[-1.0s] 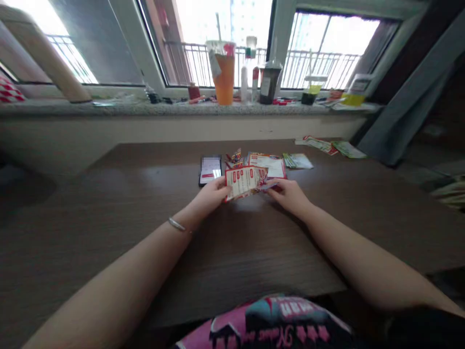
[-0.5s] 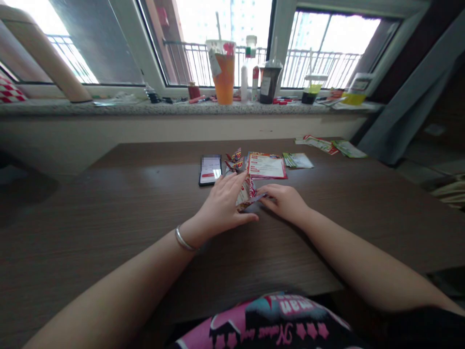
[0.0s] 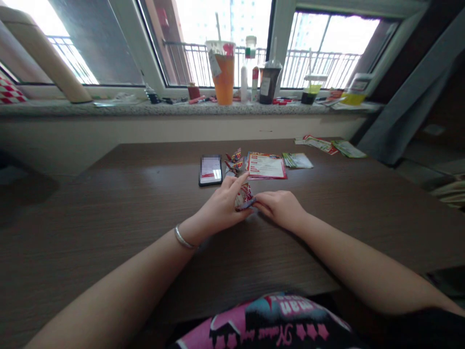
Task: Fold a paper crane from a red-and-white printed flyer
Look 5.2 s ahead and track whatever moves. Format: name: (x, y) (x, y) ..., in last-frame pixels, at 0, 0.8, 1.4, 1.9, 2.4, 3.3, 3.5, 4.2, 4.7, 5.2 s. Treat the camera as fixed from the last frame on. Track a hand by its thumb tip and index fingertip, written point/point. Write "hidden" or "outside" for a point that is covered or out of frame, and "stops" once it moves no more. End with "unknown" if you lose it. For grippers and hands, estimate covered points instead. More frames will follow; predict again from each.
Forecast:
red-and-white printed flyer: (245, 196) (246, 192) (248, 194) (248, 196) (248, 192) (249, 188) (250, 188) (251, 189) (252, 190) (250, 194)
left hand: (252, 210)/(250, 173) (254, 203)/(254, 183) (254, 196)/(251, 191) (246, 190)/(249, 191) (241, 183)/(247, 181) (246, 196)/(245, 192) (244, 197)/(245, 193) (243, 198)/(248, 195) (243, 198)/(247, 197) (244, 203)/(248, 203)
right hand: (255, 205)/(255, 205) (257, 196)/(258, 195) (259, 196)/(262, 199) (258, 197)/(255, 192) (255, 186)/(255, 185) (258, 195)/(258, 197) (258, 195)/(260, 196) (260, 196)/(259, 196) (261, 196)/(258, 197) (256, 202)/(255, 202)

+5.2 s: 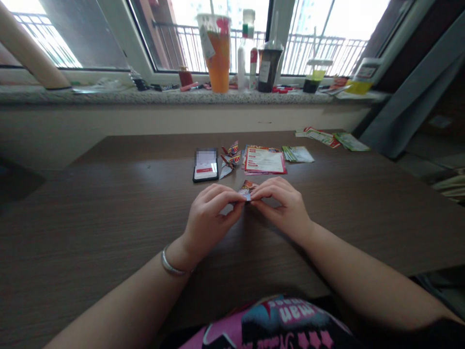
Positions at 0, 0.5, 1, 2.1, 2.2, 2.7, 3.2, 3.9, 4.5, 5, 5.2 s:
left hand: (241, 203)/(245, 202) (244, 205)/(244, 206) (243, 205)/(244, 207) (242, 204)/(240, 208) (241, 203)/(240, 208) (243, 205)/(238, 207) (239, 201)/(234, 206) (242, 204)/(238, 207) (226, 191)/(228, 189) (225, 187)/(226, 189) (227, 191)/(226, 190)
right hand: (254, 202)/(253, 201) (253, 202)/(250, 202) (252, 202)/(250, 204) (256, 202)/(252, 201) (256, 201)/(253, 201) (256, 200)/(251, 201) (258, 196)/(255, 197) (258, 198)/(256, 200) (263, 192)/(260, 193) (261, 192)/(257, 192) (263, 189)/(259, 190)

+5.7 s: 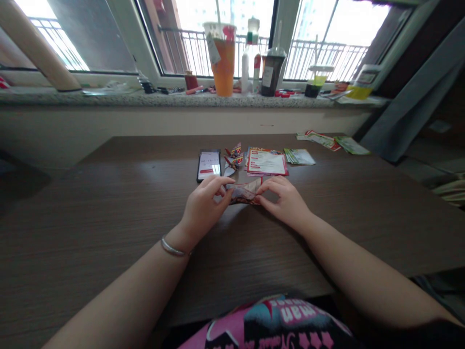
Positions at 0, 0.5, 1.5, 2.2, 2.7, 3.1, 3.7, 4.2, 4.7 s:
left hand: (230, 191)/(234, 183) (241, 201)/(243, 201) (243, 217)/(247, 218) (245, 223)/(252, 226) (248, 226)/(254, 222) (250, 227)/(256, 222) (249, 227)/(261, 222) (248, 228)/(259, 216) (246, 227)/(255, 212)
right hand: (258, 198)/(257, 198) (257, 205)/(257, 207) (261, 208)/(258, 209) (260, 204)/(257, 207) (259, 200)/(257, 203) (259, 197)/(256, 190) (260, 193)/(260, 192) (263, 191)/(261, 191) (260, 194)/(263, 195)

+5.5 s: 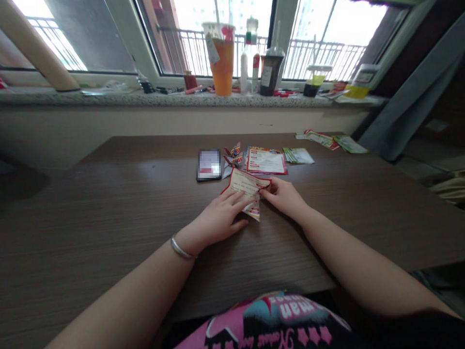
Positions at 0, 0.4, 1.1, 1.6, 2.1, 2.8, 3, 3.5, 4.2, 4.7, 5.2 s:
red-and-white printed flyer: (245, 191) (245, 198) (247, 200) (245, 203) (244, 196) (242, 194) (242, 194) (246, 195) (248, 189) stops
left hand: (246, 222)/(257, 200) (245, 218)/(253, 185) (247, 214)/(250, 177) (248, 213)/(250, 177) (243, 204)/(246, 197) (245, 198)/(248, 196) (247, 198)/(249, 194) (244, 198)/(245, 195) (245, 200)/(245, 201) stops
right hand: (261, 192)/(259, 188) (259, 195)/(257, 191) (259, 197)/(258, 197) (256, 198)/(255, 199) (258, 197)/(254, 199) (255, 198)/(254, 197) (255, 197)/(254, 198) (255, 197)/(253, 197) (258, 198)/(257, 198) (259, 198)/(258, 200) (256, 200)/(253, 201)

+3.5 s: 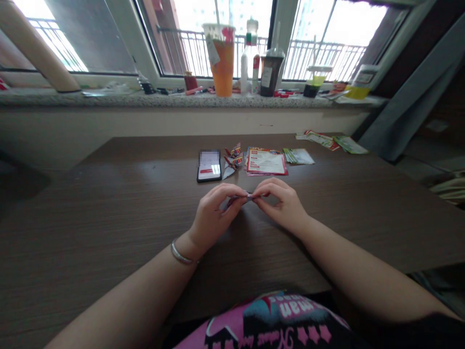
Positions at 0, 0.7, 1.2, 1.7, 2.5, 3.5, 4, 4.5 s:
red-and-white printed flyer: (246, 197) (248, 191) (248, 193) (247, 192) (247, 189) stops
left hand: (244, 199)/(246, 196) (245, 202)/(246, 203) (243, 201)/(244, 203) (246, 202)/(246, 203) (247, 204)/(246, 207) (244, 203)/(242, 207) stops

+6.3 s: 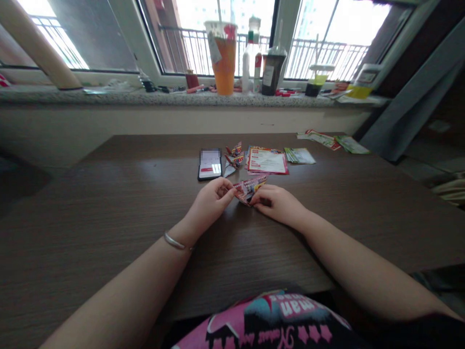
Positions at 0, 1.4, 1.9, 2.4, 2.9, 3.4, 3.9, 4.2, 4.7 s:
red-and-white printed flyer: (248, 189) (244, 192) (243, 192) (242, 194) stops
left hand: (237, 191)/(234, 193) (241, 196)/(243, 196) (243, 205)/(240, 212) (241, 209)/(245, 217) (244, 214)/(249, 221) (245, 221)/(256, 224) (245, 232)/(262, 221) (249, 231)/(262, 218) (251, 231)/(263, 216)
right hand: (258, 205)/(252, 205) (258, 211)/(255, 213) (259, 210)/(255, 212) (259, 205)/(255, 208) (258, 203)/(252, 204) (258, 198)/(255, 194) (260, 192)/(258, 192) (261, 191)/(259, 191) (264, 187)/(264, 178)

